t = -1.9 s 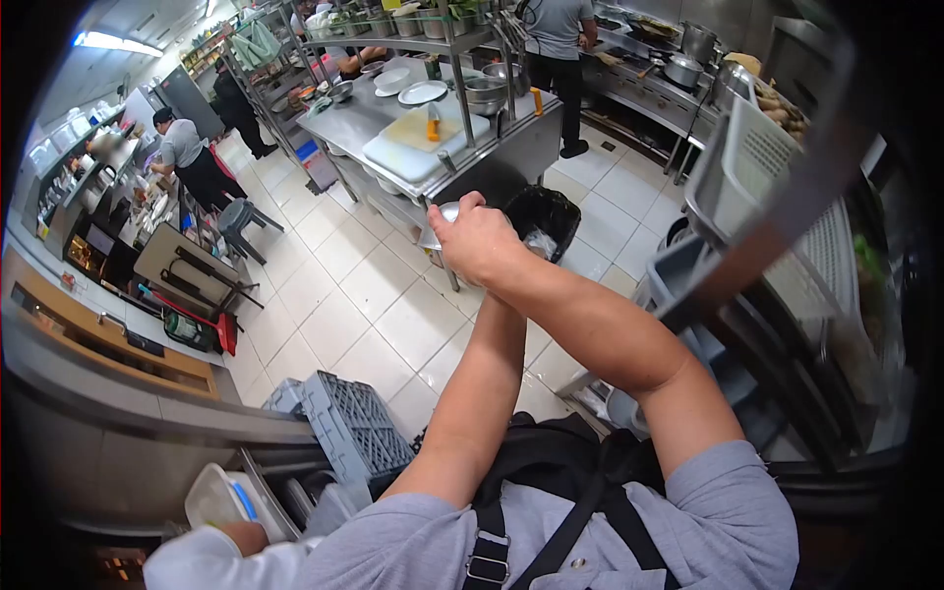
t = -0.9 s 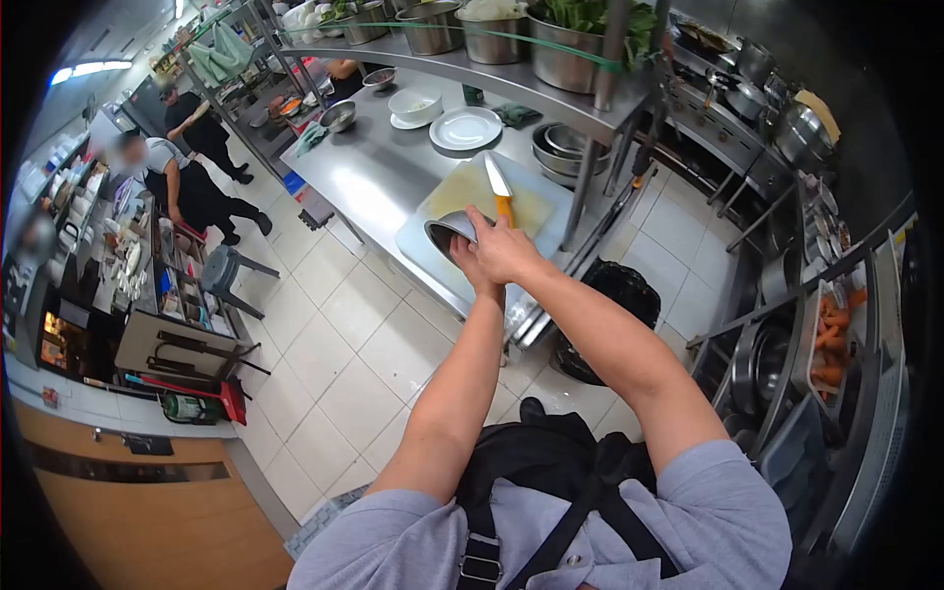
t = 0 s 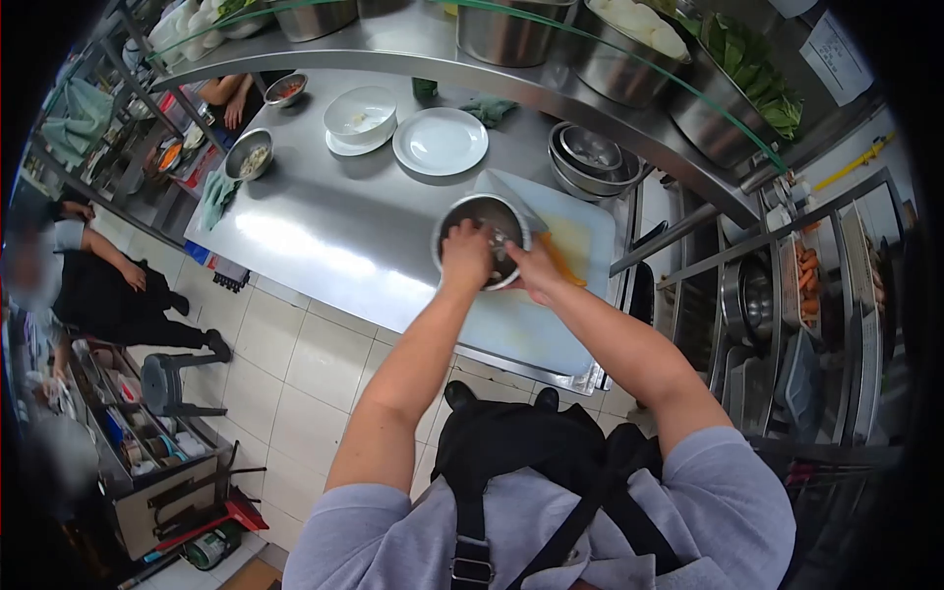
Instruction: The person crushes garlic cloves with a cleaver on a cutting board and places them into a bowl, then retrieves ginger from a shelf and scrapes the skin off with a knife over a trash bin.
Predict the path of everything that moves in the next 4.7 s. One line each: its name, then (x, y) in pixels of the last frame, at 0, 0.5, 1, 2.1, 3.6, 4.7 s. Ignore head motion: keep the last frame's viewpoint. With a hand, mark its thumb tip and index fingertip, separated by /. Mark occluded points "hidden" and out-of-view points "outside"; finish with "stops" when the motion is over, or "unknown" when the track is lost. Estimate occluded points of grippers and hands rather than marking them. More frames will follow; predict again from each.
small steel bowl: (481, 242) (385, 230) (363, 230) stops
orange-handled knife: (537, 229) (537, 229) (539, 231) (402, 207) stops
pile of peeled garlic cloves: hidden (387, 244) (367, 243) stops
left hand: (485, 244)/(487, 229) (382, 206)/(381, 198) (402, 202)/(399, 196) (483, 201)/(462, 183) (392, 293)/(388, 292) (438, 305)/(427, 278)
right hand: (506, 238)/(514, 228) (431, 237)/(446, 206) (563, 284)/(569, 249) (621, 286)/(616, 278) (511, 187)/(523, 176) (636, 297)/(634, 282)

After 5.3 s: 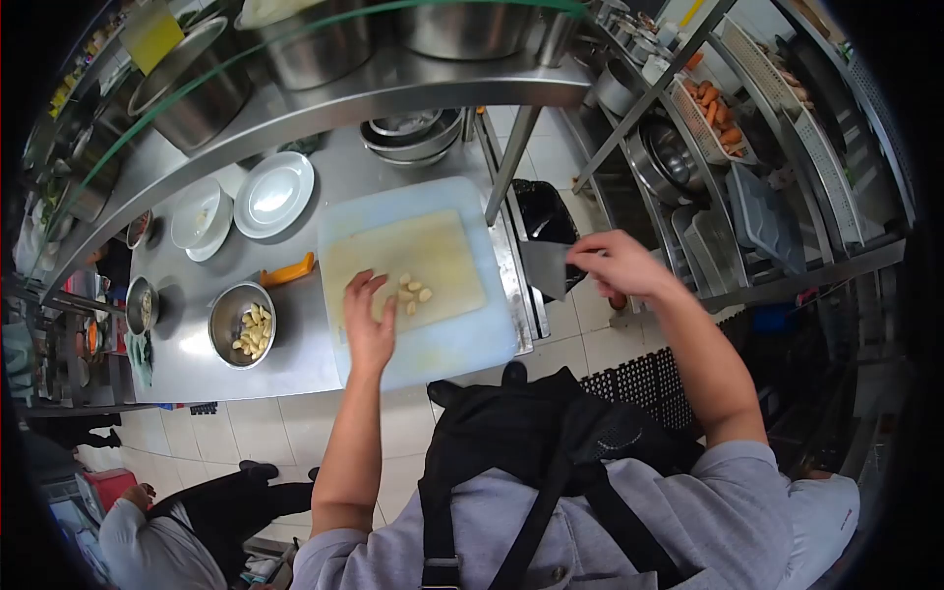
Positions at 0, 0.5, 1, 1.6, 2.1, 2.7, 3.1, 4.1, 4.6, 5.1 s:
steel cleaver: (552, 267) (636, 249) (572, 313) (548, 369) (449, 336) (425, 322) (454, 323) (442, 346) (405, 345) (436, 339)
left hand: (390, 297)/(384, 275) (351, 325)/(339, 308) (391, 251)/(381, 223) (408, 269)/(399, 251) (390, 334)/(387, 326) (372, 346)/(363, 334) (379, 332)/(372, 314) (402, 346)/(385, 315) (373, 388)/(395, 375) (408, 369)/(392, 350)
right hand: (575, 256)/(571, 262) (656, 300)/(644, 274) (607, 388)/(592, 340) (555, 454)/(565, 400) (484, 395)/(461, 357) (480, 401)/(453, 364) (469, 395)/(469, 336) (478, 408)/(463, 349) (454, 407)/(422, 367) (467, 410)/(457, 351)

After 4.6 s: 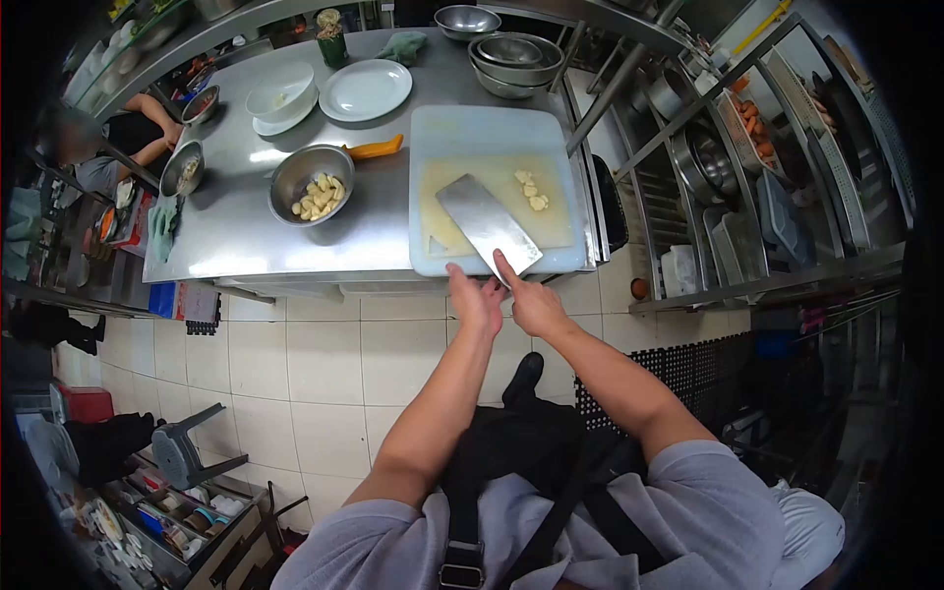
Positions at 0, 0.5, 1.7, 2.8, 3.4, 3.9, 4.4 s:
small steel bowl: (311, 186) (311, 186) (311, 186) (311, 186) (335, 178) (473, 103) (355, 148)
steel cleaver: (488, 229) (540, 207) (603, 197) (582, 211) (585, 204) (545, 144) (561, 151)
pile of peeled garlic cloves: (319, 196) (319, 196) (319, 196) (319, 196) (337, 190) (473, 125) (478, 129)
left hand: (448, 264)/(464, 266) (507, 231)/(494, 210) (548, 180)/(533, 158) (331, 177)/(317, 169) (327, 200)/(324, 197) (439, 122)/(432, 87) (356, 177)/(326, 171)
right hand: (523, 301)/(502, 253) (561, 277)/(553, 226) (627, 249)/(612, 214) (604, 263)/(595, 226) (609, 257)/(598, 219) (562, 180)/(546, 146) (582, 198)/(567, 155)

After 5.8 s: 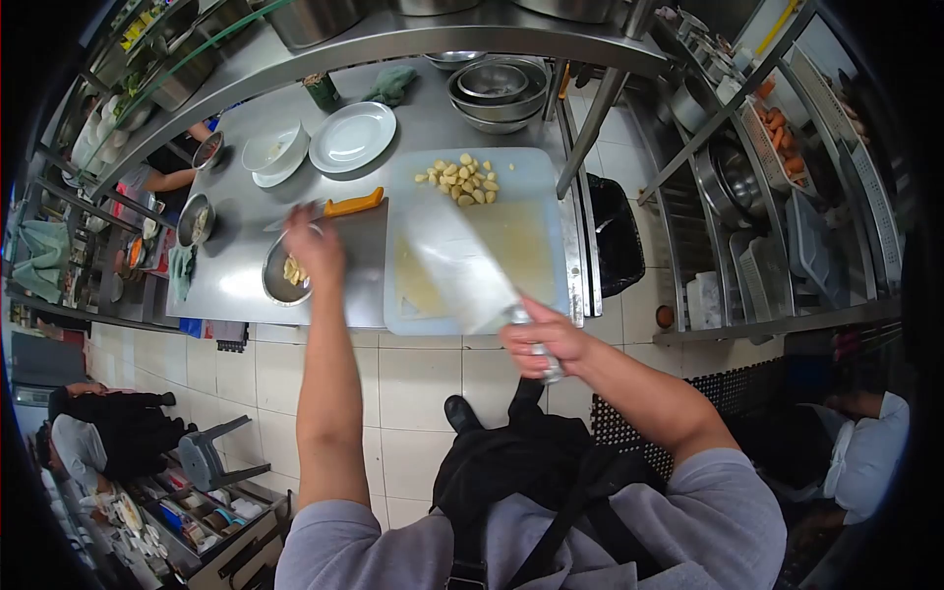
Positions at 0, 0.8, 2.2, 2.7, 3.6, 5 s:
steel cleaver: (465, 271) (593, 283) (515, 289) (492, 289) (489, 287) (372, 309)
left hand: (324, 211)/(313, 200) (491, 186)/(492, 175) (470, 253)/(464, 241) (457, 253)/(461, 247) (456, 311)/(486, 328) (335, 246)/(324, 239)
right hand: (510, 330)/(494, 283) (613, 346)/(605, 308) (534, 363)/(533, 302) (526, 362)/(518, 307) (507, 362)/(496, 307) (418, 370)/(395, 318)

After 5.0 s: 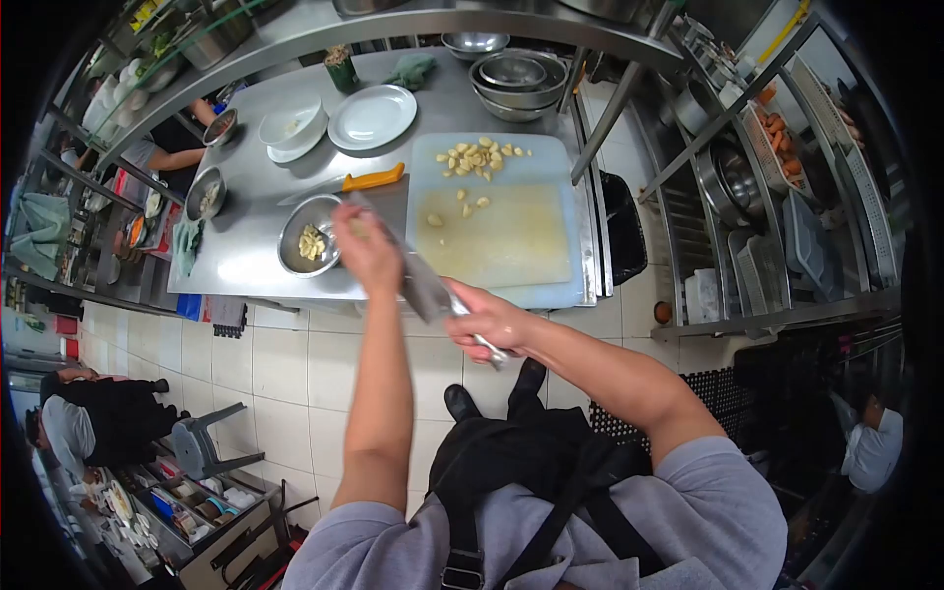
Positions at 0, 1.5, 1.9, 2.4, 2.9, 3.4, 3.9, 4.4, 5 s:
steel cleaver: (406, 268) (524, 178) (506, 263) (588, 260) (589, 270) (432, 259) (579, 236) (605, 253) (596, 255)
left hand: (367, 209)/(355, 203) (451, 299)/(471, 299) (451, 283)/(479, 277) (505, 250)/(498, 223) (530, 228)/(534, 218) (399, 224)/(391, 213) (513, 170)/(516, 147) (516, 160)/(514, 148) (505, 152)/(504, 148)
right hand: (451, 329)/(426, 281) (549, 277)/(548, 217) (536, 336)/(520, 279) (603, 316)/(596, 289) (606, 323)/(598, 301) (468, 312)/(446, 274) (599, 288)/(592, 258) (624, 316)/(615, 282) (614, 317)/(606, 282)

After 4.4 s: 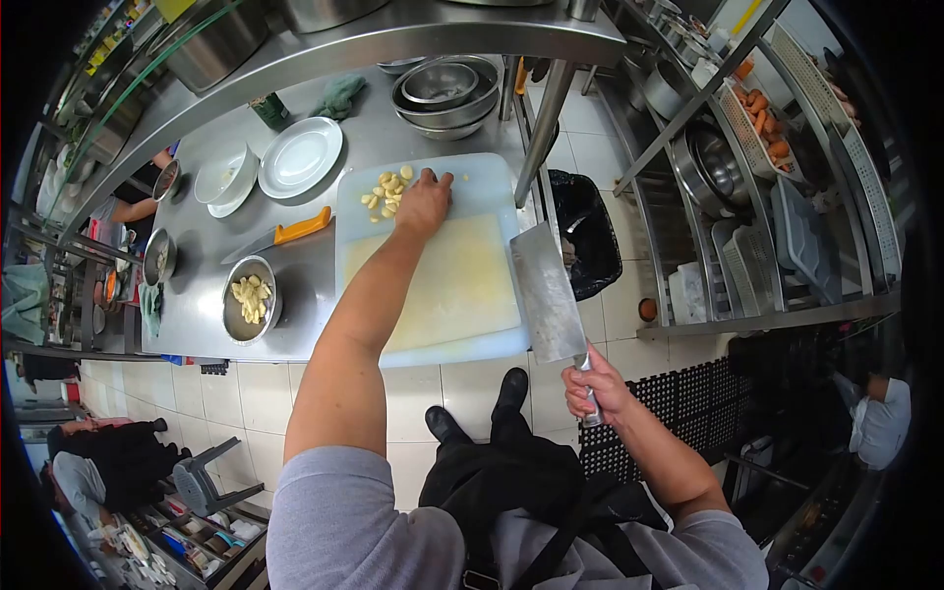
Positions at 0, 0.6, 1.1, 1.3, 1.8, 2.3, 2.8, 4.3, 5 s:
steel cleaver: (549, 298) (536, 304) (482, 298) (447, 303) (465, 320) (441, 308) (433, 314) (308, 325) (524, 312)
left hand: (447, 190)/(445, 175) (432, 184)/(430, 179) (444, 295)/(431, 256) (384, 330)/(372, 314) (413, 324)/(401, 301) (429, 370)/(438, 369) (379, 350)/(413, 335) (228, 267)/(223, 264) (391, 183)/(385, 181)
right hand: (572, 373)/(564, 329) (558, 378)/(551, 333) (505, 377)/(502, 312) (487, 380)/(463, 326) (475, 385)/(478, 321) (483, 385)/(454, 337) (469, 382)/(443, 332) (364, 388)/(344, 326) (556, 399)/(551, 339)

